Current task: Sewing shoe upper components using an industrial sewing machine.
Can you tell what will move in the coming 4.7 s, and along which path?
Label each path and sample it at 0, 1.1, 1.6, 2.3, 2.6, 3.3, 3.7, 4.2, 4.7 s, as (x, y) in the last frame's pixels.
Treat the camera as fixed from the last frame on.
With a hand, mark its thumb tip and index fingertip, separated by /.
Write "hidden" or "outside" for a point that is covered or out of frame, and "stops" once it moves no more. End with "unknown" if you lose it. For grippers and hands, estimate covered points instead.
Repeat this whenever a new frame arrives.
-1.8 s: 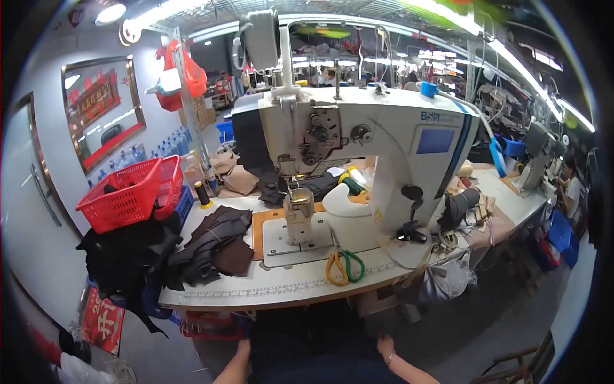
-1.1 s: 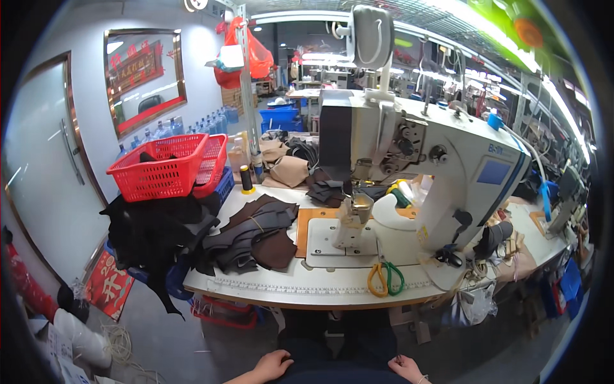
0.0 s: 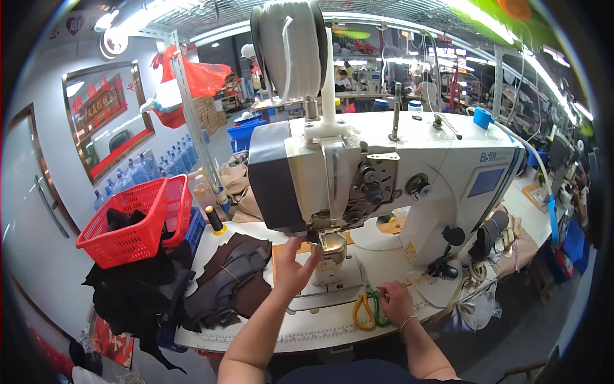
small dark metal thread snips: (383, 294) (386, 282) (378, 281) (364, 279) (381, 333) (364, 291) (362, 279) (389, 289) (383, 285)
left hand: (318, 251)/(307, 237) (323, 277)/(324, 275) (319, 289)/(327, 302) (359, 361)/(373, 358) (331, 294)/(338, 289) (338, 285)/(340, 282) (314, 260)/(314, 256) (323, 248)/(321, 244) (327, 247)/(322, 246)
right hand: (382, 296)/(383, 290) (376, 281)/(378, 278) (367, 333)/(364, 330) (348, 291)/(341, 287) (370, 341)/(363, 339) (363, 295)/(363, 285) (359, 282)/(362, 276) (381, 293)/(384, 283) (374, 288)/(376, 277)

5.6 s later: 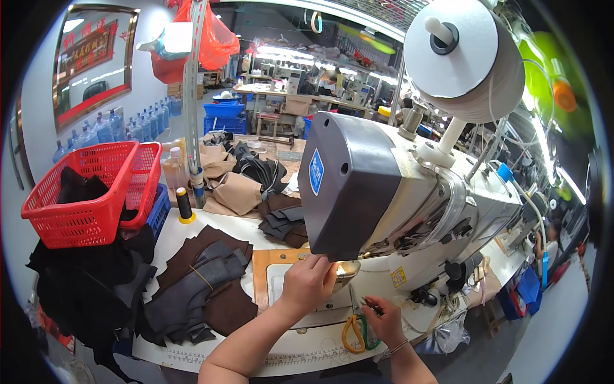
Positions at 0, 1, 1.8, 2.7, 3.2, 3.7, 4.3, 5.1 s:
small dark metal thread snips: (373, 306) (365, 276) (365, 277) (358, 272) stops
right hand: (363, 310)/(368, 299) (353, 273)/(356, 265) (353, 272)/(356, 265) (344, 265)/(353, 264) (345, 267)/(349, 261) (344, 269)/(348, 260) (349, 265)/(354, 264) (342, 264)/(347, 261)

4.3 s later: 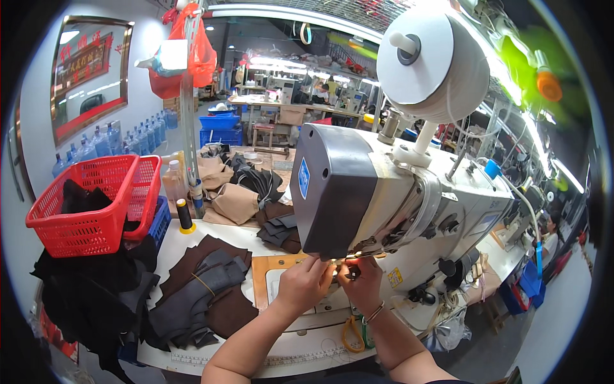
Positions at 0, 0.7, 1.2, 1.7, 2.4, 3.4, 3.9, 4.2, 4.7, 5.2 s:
small dark metal thread snips: (352, 272) (349, 273) (347, 271) (348, 271) (355, 288) (347, 302) (342, 309) (347, 302) (350, 294) (351, 292)
left hand: (330, 267)/(329, 260) (328, 267)/(323, 266) (323, 267)/(320, 265) (315, 271)/(319, 261) (325, 288)/(321, 284) (336, 297)/(339, 293) (327, 290)/(328, 288) (319, 268)/(319, 262) (324, 268)/(324, 263) (327, 268)/(324, 267)
right hand: (344, 267)/(349, 265) (338, 266)/(342, 263) (336, 267)/(341, 262) (339, 266)/(343, 263) (342, 275)/(343, 270) (373, 303)/(353, 309) (343, 289)/(335, 299) (353, 288)/(341, 296) (357, 282)/(345, 289) (359, 280)/(346, 289)

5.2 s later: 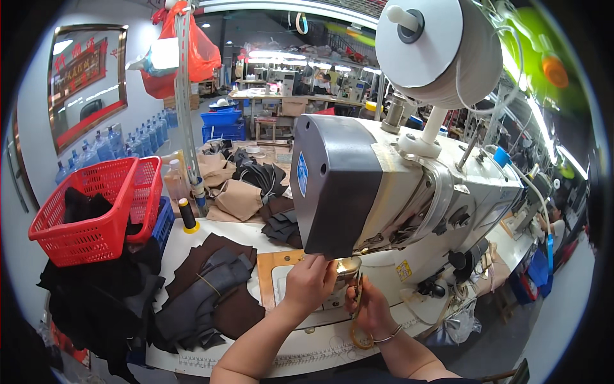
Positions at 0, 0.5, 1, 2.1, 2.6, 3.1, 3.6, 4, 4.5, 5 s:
small dark metal thread snips: (359, 288) (364, 285) (366, 275) (366, 274) (358, 269) (355, 267) (355, 266) (380, 284) hidden hidden
left hand: (333, 264)/(330, 263) (334, 265)/(332, 260) (331, 264)/(331, 257) (331, 265)/(332, 259) (334, 266)/(330, 264) (335, 266)/(331, 262) (331, 266)/(332, 259) (341, 288)/(347, 286) (315, 320)/(318, 315) (261, 358)/(259, 354)
right hand: (367, 275)/(354, 284) (370, 270)/(361, 275) (354, 268)/(355, 270) (354, 269)/(354, 271) (346, 264)/(349, 258) (344, 263)/(347, 259) (348, 263)/(350, 259) (377, 279)/(380, 277) (490, 249)/(498, 236) (490, 227)/(506, 209)

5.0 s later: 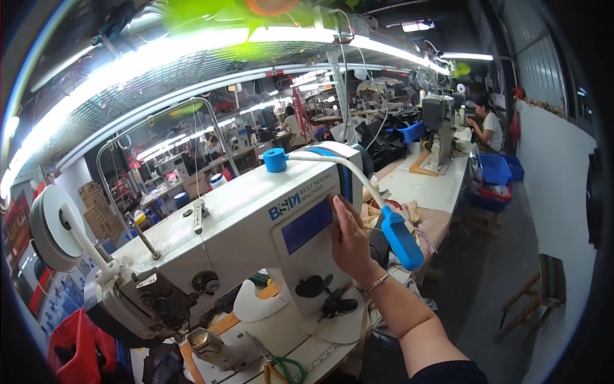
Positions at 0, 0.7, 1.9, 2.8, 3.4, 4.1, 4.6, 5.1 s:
right hand: (340, 226)/(339, 199) (337, 249)/(331, 229) (338, 250)/(328, 231) (337, 249)/(327, 230) (336, 250)/(328, 230) (338, 248)/(331, 227) stops

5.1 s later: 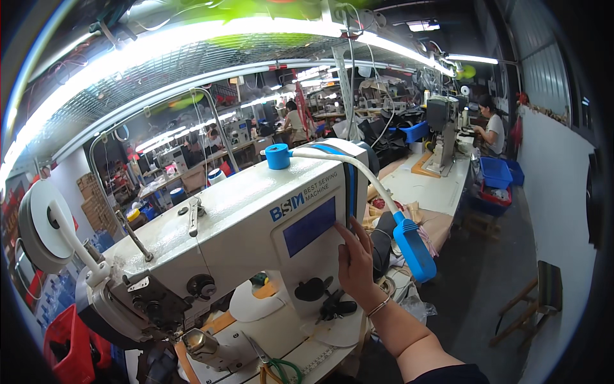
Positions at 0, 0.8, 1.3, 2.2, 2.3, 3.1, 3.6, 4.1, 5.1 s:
right hand: (344, 248)/(338, 226) (342, 248)/(338, 227) (342, 248)/(340, 226) (345, 245)/(341, 225) (344, 245)/(340, 226) (343, 247)/(339, 229) (345, 245)/(341, 228) (338, 255)/(335, 238) (268, 348)/(264, 338)

